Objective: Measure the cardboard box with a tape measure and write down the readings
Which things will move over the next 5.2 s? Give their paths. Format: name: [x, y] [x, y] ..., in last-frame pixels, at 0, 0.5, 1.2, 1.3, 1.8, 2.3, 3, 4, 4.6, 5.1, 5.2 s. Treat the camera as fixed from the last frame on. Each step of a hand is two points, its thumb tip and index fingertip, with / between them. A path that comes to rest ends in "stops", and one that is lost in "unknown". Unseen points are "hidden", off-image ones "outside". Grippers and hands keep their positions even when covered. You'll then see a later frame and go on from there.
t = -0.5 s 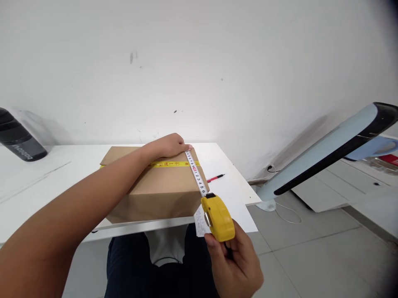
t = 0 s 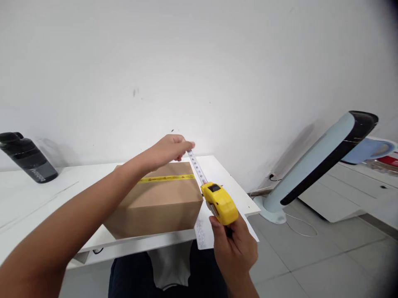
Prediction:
brown cardboard box: [157, 197] [157, 197] [152, 207] [151, 213] [145, 207] [142, 202] stops
yellow tape measure: [220, 204] [219, 204] [218, 205] [217, 199] [210, 214] [193, 265] [190, 253] [184, 235] [192, 168] stops
left hand: [195, 146]/[181, 154] [174, 247]/[168, 224] [100, 256]/[89, 234] [95, 254]/[87, 231] [104, 225]/[92, 211] [196, 296]/outside [178, 285]/[176, 282] [150, 275]/[154, 285] [148, 247]/[155, 246] [150, 244]/[159, 244] [151, 243]/[158, 242]

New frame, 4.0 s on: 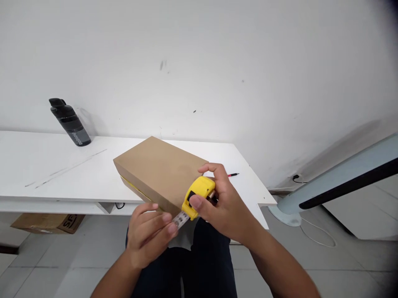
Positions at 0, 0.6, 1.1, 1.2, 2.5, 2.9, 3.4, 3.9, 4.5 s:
yellow tape measure: [199, 196] [211, 144] [210, 147] [209, 147] [210, 149] [210, 149] [227, 151] [246, 248] [237, 250]
left hand: [166, 221]/[170, 227] [164, 203]/[171, 203] [166, 201]/[174, 202] [167, 200]/[174, 200] [167, 201]/[174, 202] [173, 206]/[173, 203] [161, 206]/[164, 205] [236, 262]/[236, 260] [231, 262]/[232, 259]
right hand: [188, 194]/[199, 172] [209, 140]/[209, 137] [209, 144]/[208, 140] [208, 144]/[206, 140] [208, 147]/[207, 141] [208, 146]/[207, 141] [225, 148]/[226, 144] [243, 239]/[244, 237] [236, 238]/[230, 242]

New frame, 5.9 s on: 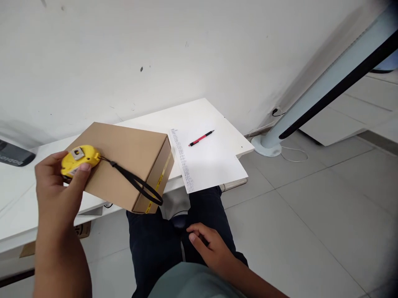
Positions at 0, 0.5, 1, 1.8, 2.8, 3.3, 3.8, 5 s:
brown cardboard box: [121, 163] [100, 165] [94, 163] stops
yellow tape measure: [80, 161] [65, 134] [49, 135] stops
red and black pen: [201, 138] [201, 138] [201, 138] [218, 126] [184, 135] stops
white paper sheet with writing: [207, 156] [207, 156] [207, 156] [199, 172] [185, 171] stops
left hand: [87, 169]/[63, 152] [63, 145]/[49, 137] unknown
right hand: [189, 233]/[184, 235] [188, 239]/[183, 232] [221, 177]/[216, 171] [205, 133]/[202, 135] [171, 144]/[174, 147] stops

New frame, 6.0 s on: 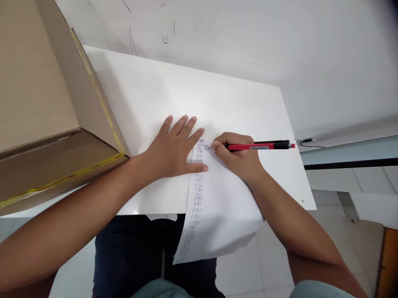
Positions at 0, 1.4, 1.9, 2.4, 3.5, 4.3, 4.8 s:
brown cardboard box: [53, 116] [53, 116] [53, 116] [54, 75] hidden hidden hidden
red and black pen: [254, 147] [217, 117] [206, 116] stops
white paper sheet with writing: [220, 201] [220, 201] [199, 203] [202, 208] hidden hidden hidden
right hand: [215, 145]/[216, 153] [216, 115]/[221, 87] [210, 112]/[218, 103] [210, 112]/[217, 105] outside/[257, 236] unknown

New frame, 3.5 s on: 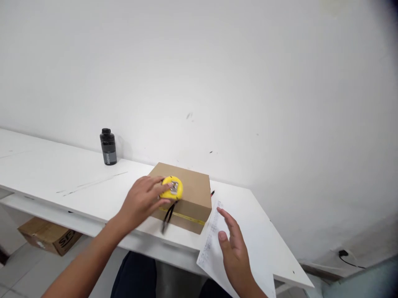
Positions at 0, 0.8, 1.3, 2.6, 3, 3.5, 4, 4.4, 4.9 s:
brown cardboard box: [183, 196] [171, 196] [170, 204] stops
yellow tape measure: [172, 188] [98, 246] [192, 277] [240, 202] [230, 202] [230, 201] [221, 209] stops
left hand: [168, 198]/[173, 186] [104, 258]/[97, 243] unknown
right hand: [219, 230]/[219, 211] [206, 199]/[205, 185] [224, 290]/[211, 225] [237, 205]/[240, 193] [228, 208]/[231, 192] [226, 207]/[229, 192] [225, 213]/[231, 199] stops

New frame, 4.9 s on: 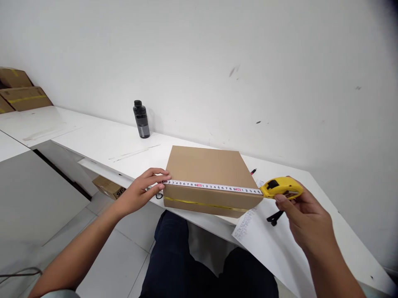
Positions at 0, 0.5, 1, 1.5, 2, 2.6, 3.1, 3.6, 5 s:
brown cardboard box: [208, 179] [208, 179] [208, 179] [208, 179] [208, 179] [225, 162] [225, 174] stops
yellow tape measure: [282, 188] [288, 182] [286, 182] [317, 235] [285, 249] [322, 248] [304, 242] [288, 211] [282, 193]
left hand: [162, 184]/[172, 177] [163, 179]/[170, 170] [164, 178]/[171, 169] [199, 220]/[216, 219] [273, 233]/[276, 215] [237, 196]/[251, 182] [209, 212]/[222, 209] [190, 180]/[200, 180] [173, 183]/[192, 179]
right hand: [276, 192]/[286, 177] [281, 187]/[285, 170] [280, 187]/[285, 170] [306, 237]/[308, 219] [285, 246]/[292, 245] [326, 245]/[324, 243] [303, 241]/[304, 231] [281, 216]/[293, 199] [279, 200]/[284, 182]

